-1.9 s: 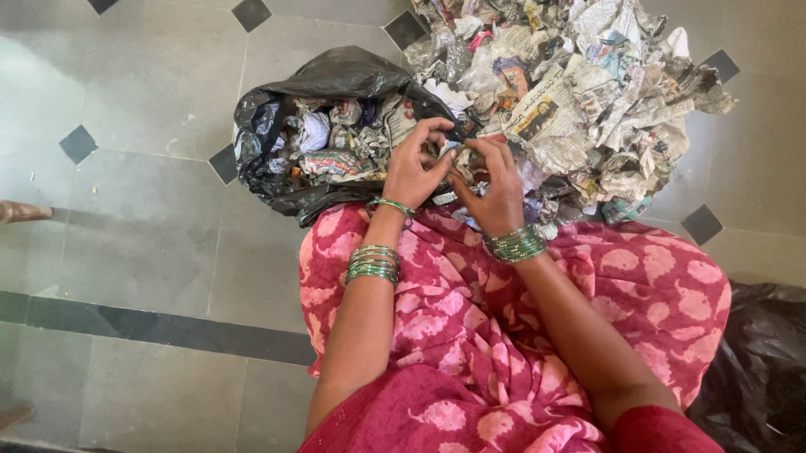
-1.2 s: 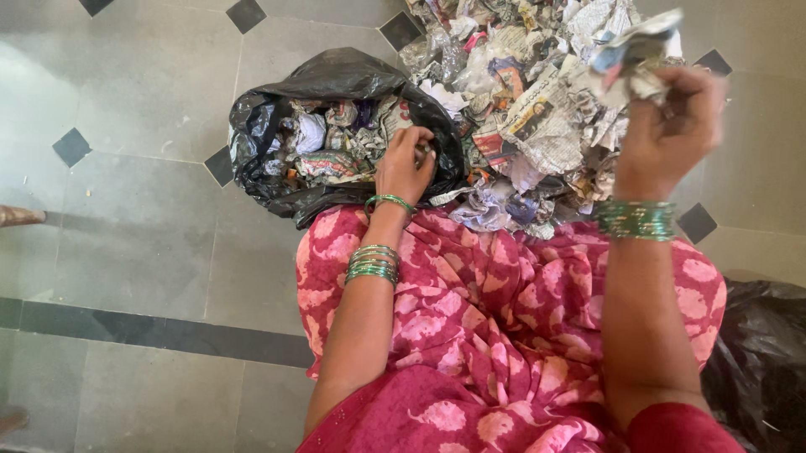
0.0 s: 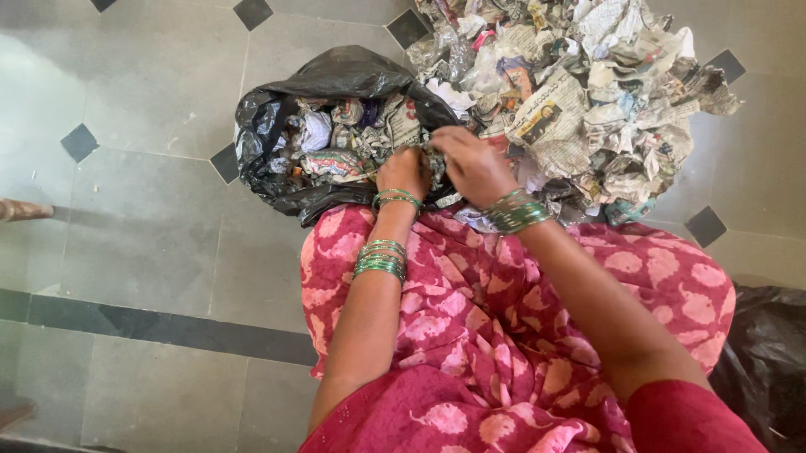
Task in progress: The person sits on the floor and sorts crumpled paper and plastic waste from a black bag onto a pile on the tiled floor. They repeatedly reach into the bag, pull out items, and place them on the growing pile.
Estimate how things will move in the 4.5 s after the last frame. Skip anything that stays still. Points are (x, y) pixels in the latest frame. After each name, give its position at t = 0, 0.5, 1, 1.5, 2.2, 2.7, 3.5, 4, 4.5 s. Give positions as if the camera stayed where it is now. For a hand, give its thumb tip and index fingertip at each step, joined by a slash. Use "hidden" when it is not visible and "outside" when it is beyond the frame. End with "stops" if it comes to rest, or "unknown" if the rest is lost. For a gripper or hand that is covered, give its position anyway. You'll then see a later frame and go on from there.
crumpled grey newspaper wad: (402, 123) (404, 135) (427, 147) (451, 140) (614, 19) (606, 29) (622, 39) stops
newspaper piece with large red numeral: hidden hidden hidden hidden hidden hidden hidden (433, 122) (469, 150)
left hand: (423, 165)/(421, 160) (419, 155)/(410, 147) (411, 137)/(407, 115) (417, 135)/(413, 114) (422, 156)/(395, 115) (420, 160)/(403, 126) (420, 148)/(405, 135) (413, 126)/(403, 113) (437, 119)/(441, 121)
right hand: (452, 158)/(436, 145) (441, 184)/(433, 161) (450, 151)/(441, 130) (464, 153)/(472, 126) (641, 31)/(643, 10) (636, 67)/(624, 41) (452, 190)/(437, 169) (449, 144)/(451, 91) (485, 141)/(487, 112)

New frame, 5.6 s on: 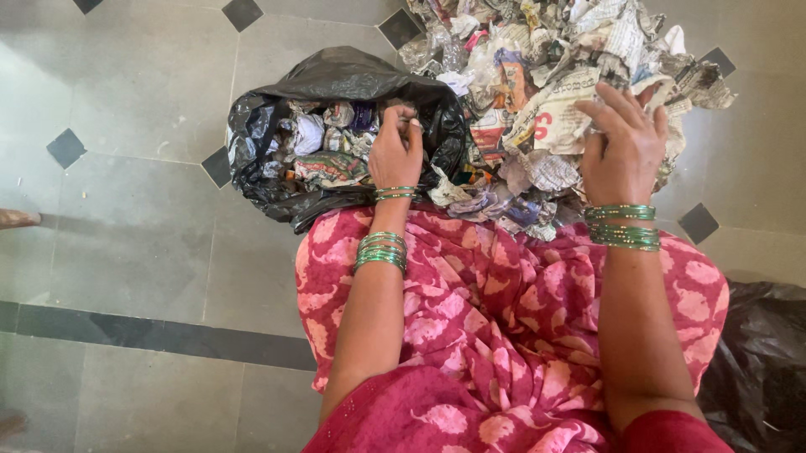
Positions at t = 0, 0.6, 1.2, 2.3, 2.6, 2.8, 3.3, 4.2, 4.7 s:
black plastic bag: (344, 136) (344, 136) (345, 135) (387, 117) (387, 117) (377, 118) (359, 127) (355, 122) (355, 122)
small orange and white wrapper: hidden hidden hidden hidden hidden (366, 155) (416, 141) (438, 105) (496, 103)
small crumpled newspaper ball: hidden hidden hidden hidden hidden hidden (439, 151) (455, 134) (464, 146)
crumpled pale lavender paper: (306, 135) (306, 135) (306, 135) (306, 135) (306, 135) (342, 108) hidden hidden hidden
left hand: (414, 121)/(407, 113) (410, 118)/(404, 109) (270, 133)/(194, 116) (291, 134)/(316, 113) (294, 138)/(315, 118) (276, 137)/(296, 114) (258, 149)/(238, 147) (443, 139)/(402, 95) (418, 122)/(410, 112)
right hand: (601, 135)/(580, 111) (564, 127)/(551, 118) (457, 147)/(442, 117) (391, 155)/(378, 111) (365, 178)/(336, 138) (383, 173)/(381, 144) (424, 164)/(435, 134) (444, 139)/(444, 117) (454, 150)/(461, 126)

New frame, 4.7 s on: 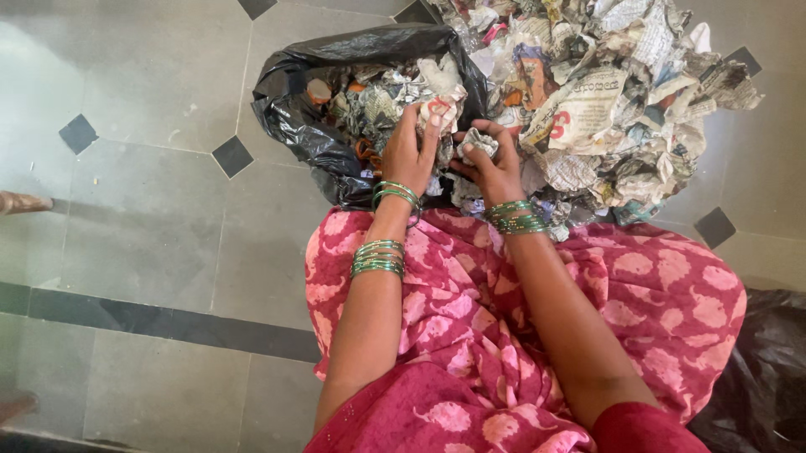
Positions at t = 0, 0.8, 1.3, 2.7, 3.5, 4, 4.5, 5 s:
small crumpled newspaper ball: (479, 145) (628, 114) hidden hidden hidden hidden hidden hidden
crumpled white tissue: (438, 76) (438, 76) (438, 76) (438, 76) (434, 80) (458, 128) (475, 143) (627, 106)
crumpled newspaper with blue print: hidden hidden hidden (419, 110) (412, 108) (419, 128) (405, 115) (388, 112)
newspaper piece with red and green print: (440, 116) (439, 129) (440, 124) (441, 153) stops
left hand: (434, 118)/(426, 108) (440, 123)/(422, 109) (440, 122)/(422, 95) (420, 120)/(414, 97) (412, 123)/(398, 114) (412, 127)/(399, 113) (395, 119)/(389, 101) (373, 109)/(360, 94)
right hand: (469, 148)/(477, 124) (588, 103)/(650, 59) (555, 128)/(587, 89) (602, 147)/(621, 121) (442, 126)/(433, 102) (443, 157)/(468, 106) (479, 160)/(493, 139) (622, 115)/(673, 93)

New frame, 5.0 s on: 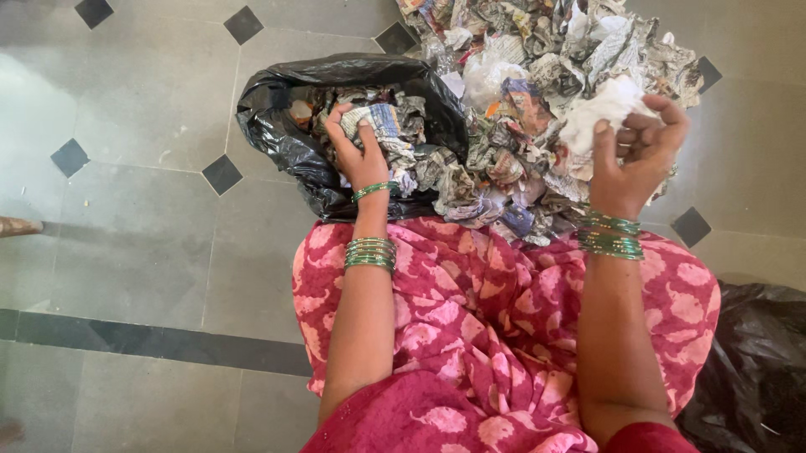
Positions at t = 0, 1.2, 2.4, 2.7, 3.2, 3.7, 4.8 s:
crumpled newspaper with blue print: (375, 126) (526, 124) hidden hidden hidden hidden hidden
newspaper piece with red and green print: (426, 167) (426, 167) (432, 153) (438, 140) (456, 151) (642, 74) (589, 57)
crumpled pale lavender paper: hidden hidden hidden (381, 119) (381, 119) (389, 124) (416, 119)
left hand: (361, 123)/(348, 109) (396, 123)/(398, 118) (409, 135)/(401, 128) (407, 122)/(402, 117) (421, 124)/(419, 122) (399, 135)/(382, 115) (410, 123)/(405, 123)
right hand: (600, 123)/(647, 101) (535, 129)/(559, 94) (545, 71)/(569, 22) (499, 106)/(504, 74) (466, 158)/(474, 146) (634, 107)/(664, 71) (591, 121)/(587, 86)

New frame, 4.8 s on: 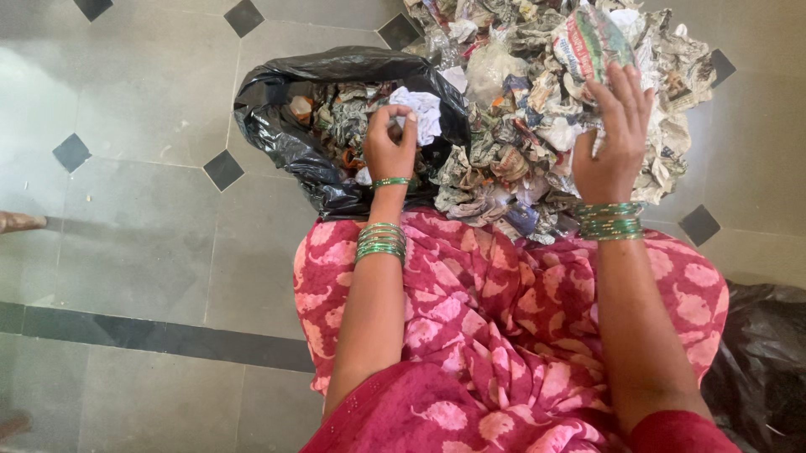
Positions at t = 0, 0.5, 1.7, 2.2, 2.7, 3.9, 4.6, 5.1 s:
black plastic bag: (353, 128) (353, 128) (353, 128) (353, 128) (350, 129) (377, 112) stops
crumpled pale lavender paper: (417, 115) (495, 163) (606, 143) (589, 147) stops
left hand: (411, 118)/(406, 118) (482, 169)/(470, 149) (452, 142)/(450, 133) (459, 138)/(451, 125) (314, 135)/(234, 104) (306, 156)/(312, 147) (297, 160)/(299, 147) (305, 159)/(297, 134)
right hand: (594, 116)/(590, 80) (478, 190)/(485, 156) (613, 156)/(625, 133) (602, 151)/(624, 129) (489, 174)/(488, 159) (459, 178)/(446, 159) (503, 195)/(495, 193) (394, 184)/(381, 153)

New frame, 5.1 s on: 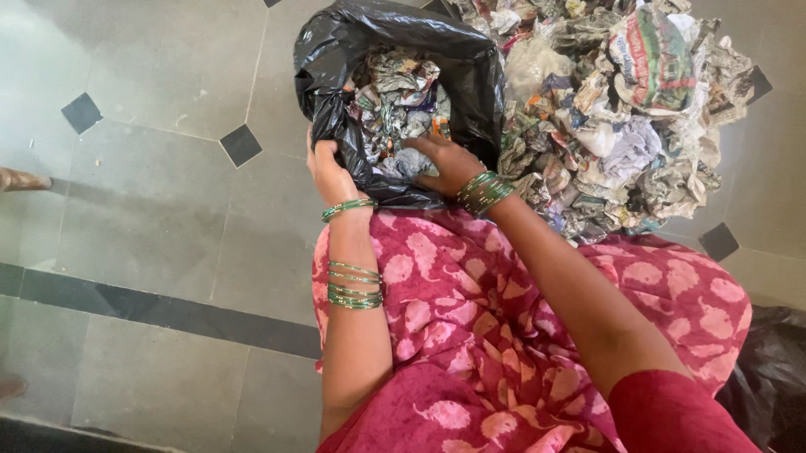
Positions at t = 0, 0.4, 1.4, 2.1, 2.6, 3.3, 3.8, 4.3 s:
black plastic bag: (399, 103) (397, 104) (399, 106) (387, 113) (380, 116) stops
crumpled bluish-white paper ball: (409, 161) (446, 142) (522, 22) (519, 29) stops
crumpled newspaper with reddish patch: (405, 78) (405, 78) (405, 78) (409, 77) (447, 87) (632, 7) hidden hidden
left hand: (328, 144)/(321, 118) (325, 143)/(315, 116) (333, 145)/(318, 115) (325, 141)/(288, 112) (363, 129)/(349, 102) (454, 176)/(445, 143) stops
right hand: (415, 175)/(404, 142) (449, 153)/(447, 124) (475, 56)/(466, 45) (431, 117)/(423, 102) (478, 117)/(489, 94) outside (614, 21)/(621, 7) (562, 27)/outside

